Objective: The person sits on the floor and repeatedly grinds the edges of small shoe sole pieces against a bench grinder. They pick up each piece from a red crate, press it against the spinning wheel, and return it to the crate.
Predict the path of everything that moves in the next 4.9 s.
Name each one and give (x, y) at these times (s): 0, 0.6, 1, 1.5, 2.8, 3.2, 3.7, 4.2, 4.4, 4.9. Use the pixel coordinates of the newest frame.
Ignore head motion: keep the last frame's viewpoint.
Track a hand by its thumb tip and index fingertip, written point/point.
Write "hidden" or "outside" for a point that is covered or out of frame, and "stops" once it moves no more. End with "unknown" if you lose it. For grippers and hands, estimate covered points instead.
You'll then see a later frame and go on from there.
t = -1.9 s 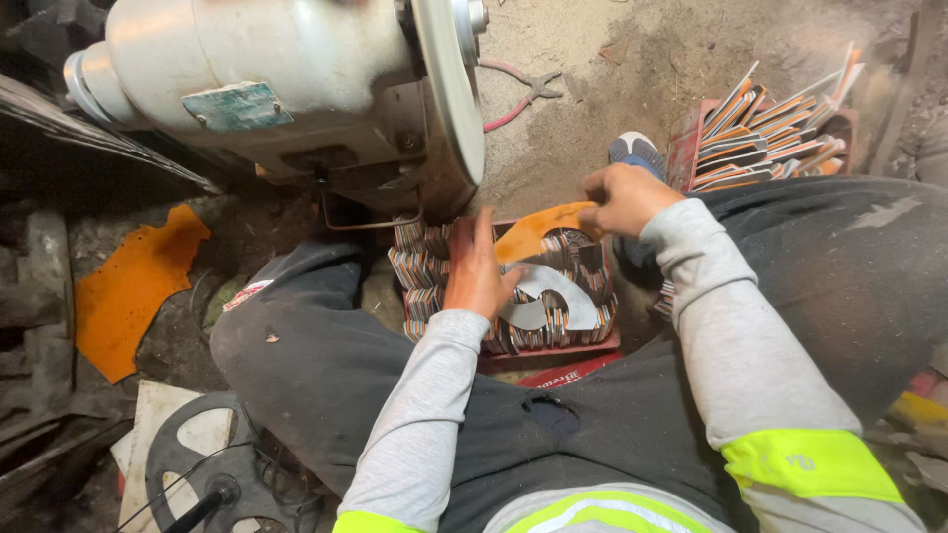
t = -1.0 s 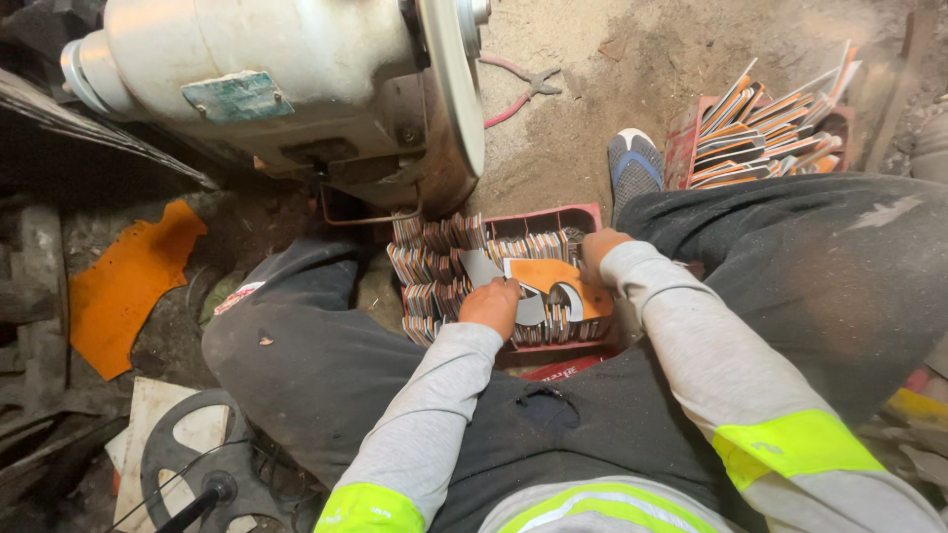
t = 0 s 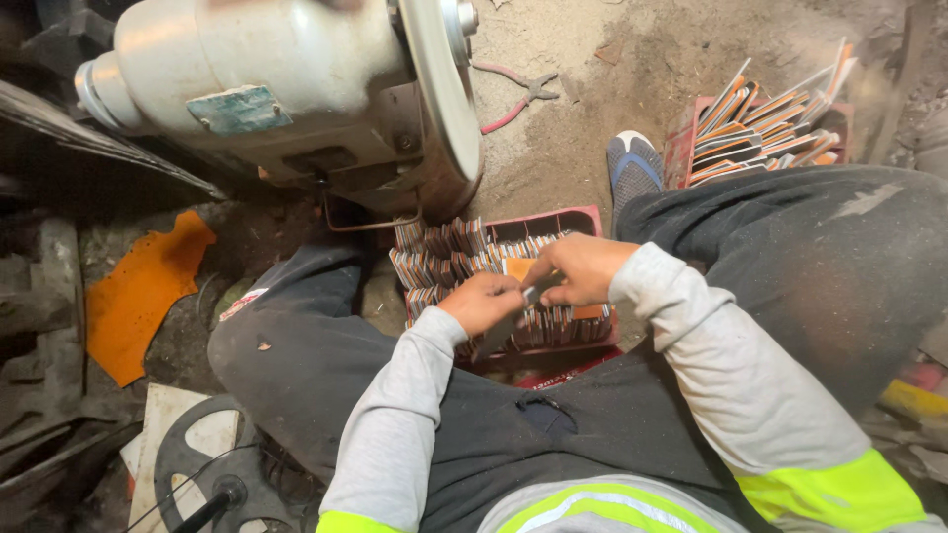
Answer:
light grey curved sole piece: (521, 298) (539, 237) (482, 141) (491, 193) (507, 193) (474, 150) (501, 233) (521, 228) (511, 192) (472, 150)
left hand: (524, 303)/(523, 310) (524, 291)/(536, 293) (499, 209)/(505, 193) (515, 262)/(507, 231) (511, 265)/(489, 226) (496, 211)/(501, 202) (535, 300)/(503, 282) (530, 298)/(486, 223) (538, 268)/(504, 212) (502, 207)/(500, 187)
right hand: (549, 302)/(528, 287) (554, 198)/(540, 188) (503, 153)/(486, 104) (528, 196)/(496, 164) (540, 194)/(517, 165) (504, 166)/(477, 107) (535, 267)/(498, 227) (549, 219)/(541, 188) (526, 147)/(511, 140) (512, 161)/(473, 111)

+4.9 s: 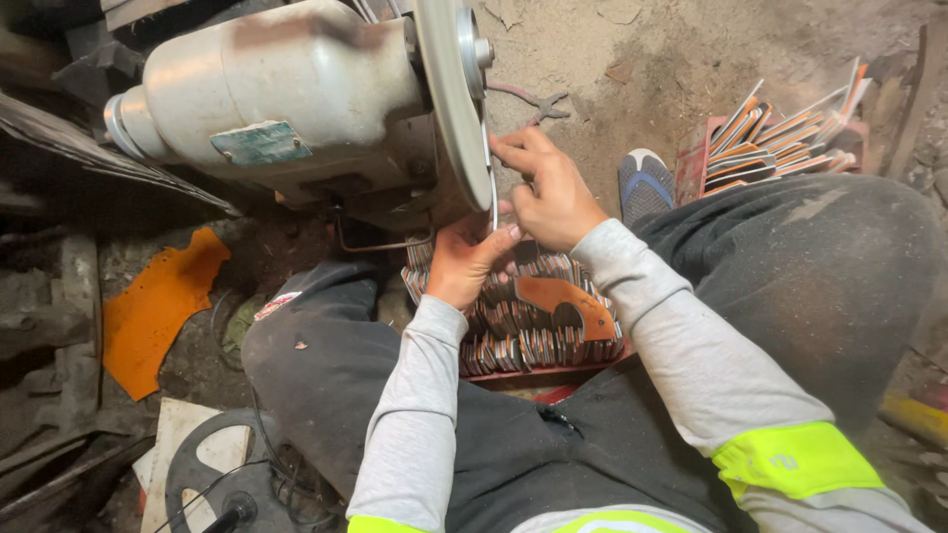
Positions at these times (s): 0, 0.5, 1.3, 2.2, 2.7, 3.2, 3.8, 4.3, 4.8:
light grey curved sole piece: (490, 178) (519, 215) (495, 199) (496, 200) (513, 223) (495, 185) (510, 270) (503, 348) (522, 344)
left hand: (517, 231)/(514, 210) (540, 286)/(505, 240) (528, 275)/(518, 247) (529, 276)/(518, 245) (543, 294)/(507, 247) (524, 241)/(518, 218) (496, 337)/(462, 284) (491, 413)/(453, 350) (429, 365)/(395, 322)
right hand: (527, 187)/(490, 139) (564, 214)/(536, 209) (532, 213)/(502, 185) (531, 211)/(505, 185) (546, 220)/(527, 213) (525, 188)/(497, 160) (586, 246)/(543, 233) (549, 365)/(507, 324) (539, 365)/(528, 340)

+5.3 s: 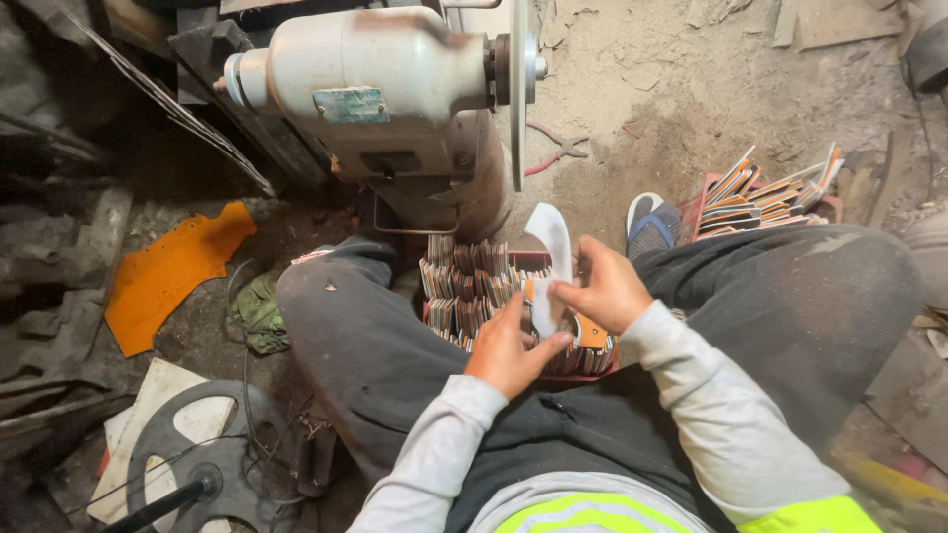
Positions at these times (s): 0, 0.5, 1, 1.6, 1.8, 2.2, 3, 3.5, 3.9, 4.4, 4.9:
orange curved sole piece: (585, 327) (585, 327) (585, 327) (585, 327) (585, 327) (561, 313) (505, 280) (470, 311) (452, 321) hidden hidden
light grey curved sole piece: (554, 266) (549, 185) (539, 170) (551, 251) (538, 276) (540, 297) (508, 290) (466, 301) (458, 306) (664, 270) outside
left hand: (561, 339)/(529, 298) (555, 240)/(558, 230) (545, 218)/(549, 219) (534, 301)/(518, 263) (538, 290)/(529, 265) (523, 281)/(508, 252) (476, 281)/(483, 274) (435, 273)/(451, 265) (419, 269)/(437, 260) (485, 293)/(496, 276) (471, 283)/(470, 273)
right hand: (551, 286)/(565, 266) (566, 203)/(553, 169) (557, 197)/(545, 151) (582, 253)/(579, 210) (571, 275)/(557, 256) (573, 309)/(569, 278) (532, 320)/(526, 286) (519, 351)/(494, 315) (495, 370)/(473, 322) (533, 356)/(539, 289) outside

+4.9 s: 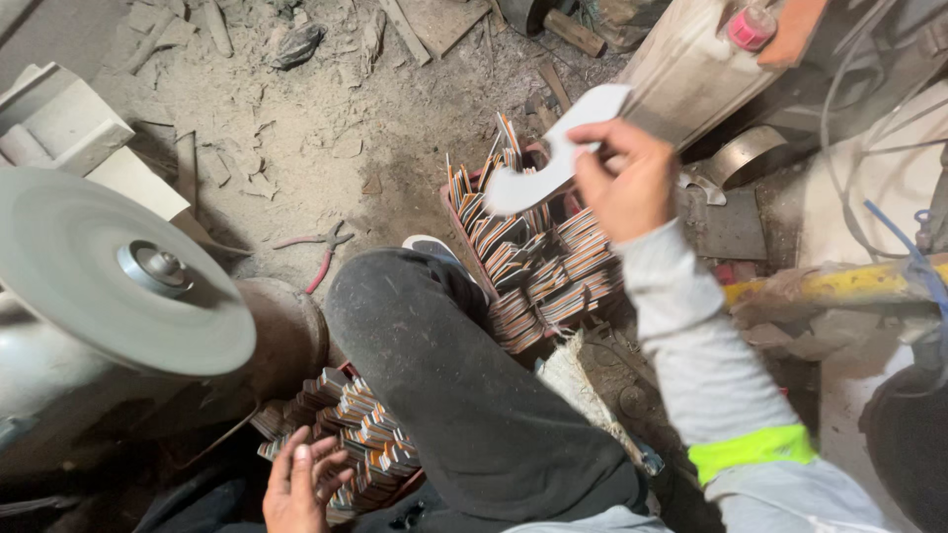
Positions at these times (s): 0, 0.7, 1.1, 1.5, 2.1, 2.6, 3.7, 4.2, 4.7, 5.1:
stack of grey, white and orange sole pieces: hidden hidden hidden (575, 205) (574, 212) (528, 196) (465, 148) (473, 158) (500, 203) (496, 263)
thin stack of grey and orange sole pieces: hidden hidden hidden hidden hidden hidden (566, 221) (542, 189) (517, 195) (509, 262)
left hand: (301, 450)/(304, 432) (363, 432)/(352, 416) (375, 428)/(363, 410) (383, 425)/(369, 410) (371, 418)/(360, 401) (490, 236)/(450, 170) (470, 165)/(467, 194) (452, 163)/(480, 196) (497, 237)/(499, 222) (495, 307)/(501, 284)
right hand: (579, 153)/(569, 136) (577, 189)/(600, 183) (578, 198)/(585, 186) (557, 239)/(547, 221) (574, 226)/(549, 220) (568, 190)/(552, 176) (559, 238)/(547, 231) (576, 150)/(563, 140) (534, 193)/(528, 170) (521, 255)/(504, 219)

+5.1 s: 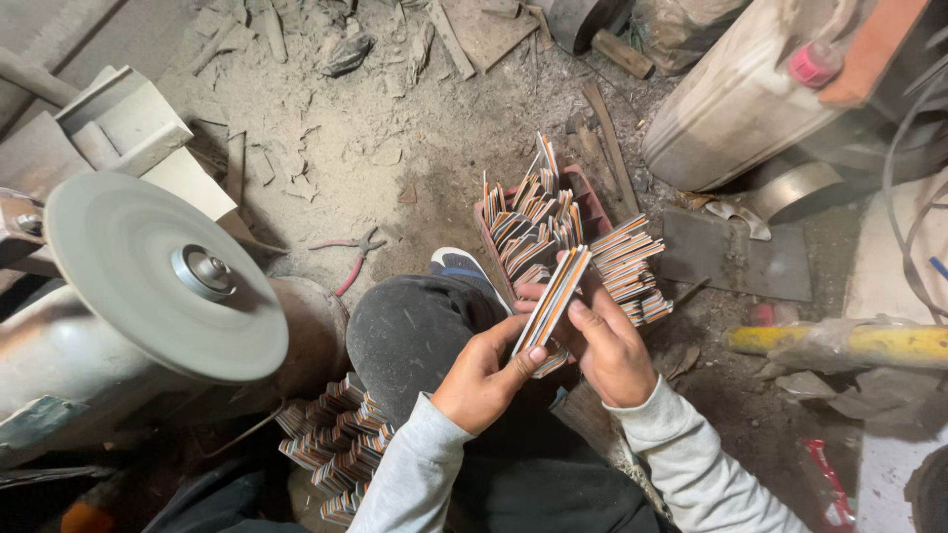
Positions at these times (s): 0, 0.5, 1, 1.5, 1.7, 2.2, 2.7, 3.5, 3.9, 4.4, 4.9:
stack of grey, white and orange sole pieces: (551, 303) (585, 325) (636, 210) (623, 223) (622, 230) (615, 234) hidden hidden hidden hidden hidden
thin stack of grey and orange sole pieces: (564, 303) (593, 335) (638, 216) (626, 231) (625, 238) (619, 242) hidden hidden hidden hidden hidden
thick stack of striped sole pieces: hidden hidden hidden hidden hidden hidden hidden (493, 375) (493, 375) (478, 370) (471, 370)
left hand: (548, 352)/(553, 325) (577, 371)/(566, 340) (551, 258)/(523, 221) (570, 276)/(546, 241) (573, 286)/(551, 250) (572, 283)/(552, 248) (376, 444)/(381, 434) (351, 464)/(344, 449) (438, 420)/(425, 393) (462, 402)/(456, 382) (444, 391)/(442, 380)
right hand: (580, 300)/(561, 257) (589, 357)/(582, 274) (663, 205)/(650, 188) (656, 215)/(640, 209) (635, 222)/(620, 215) (618, 226)/(628, 210) (507, 249)/(497, 221) (483, 351)/(472, 332) (500, 355)/(499, 347) (474, 400)/(481, 350) (460, 386)/(475, 362)

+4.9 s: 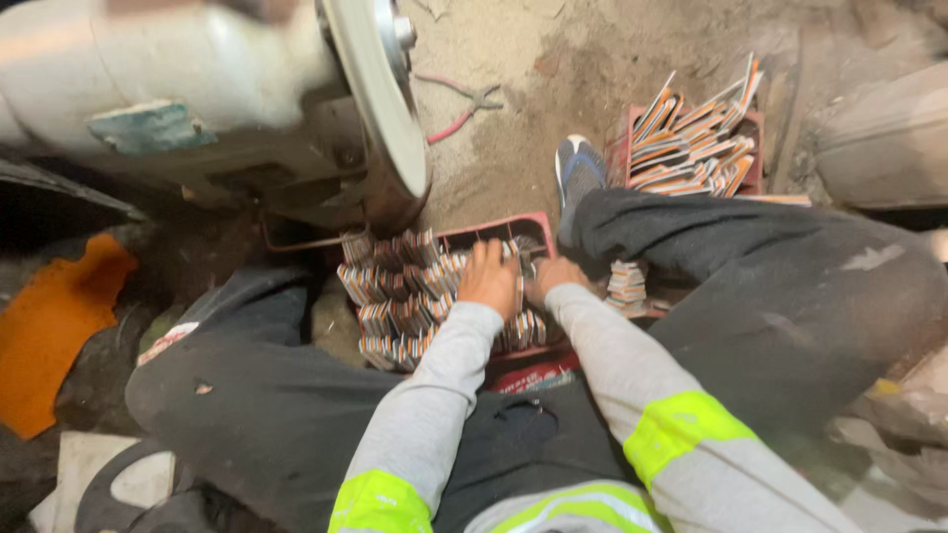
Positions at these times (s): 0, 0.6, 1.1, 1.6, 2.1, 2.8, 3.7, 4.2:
thick stack of striped sole pieces: (527, 274) (557, 249) (457, 356) (414, 367) (424, 398) (429, 371) (413, 312) (431, 305)
left hand: (513, 282)/(513, 271) (545, 292)/(502, 224) (448, 317)/(439, 286) (387, 332)/(388, 312) (377, 342)/(384, 313) (378, 322)/(392, 297) (296, 297)/(302, 277) (360, 294)/(353, 274)
right hand: (519, 285)/(538, 268) (542, 234)/(569, 217) (464, 340)/(481, 271) (415, 452)/(416, 422) (427, 487)/(420, 446) (430, 468)/(416, 407) (442, 357)/(442, 331) (459, 339)/(453, 324)

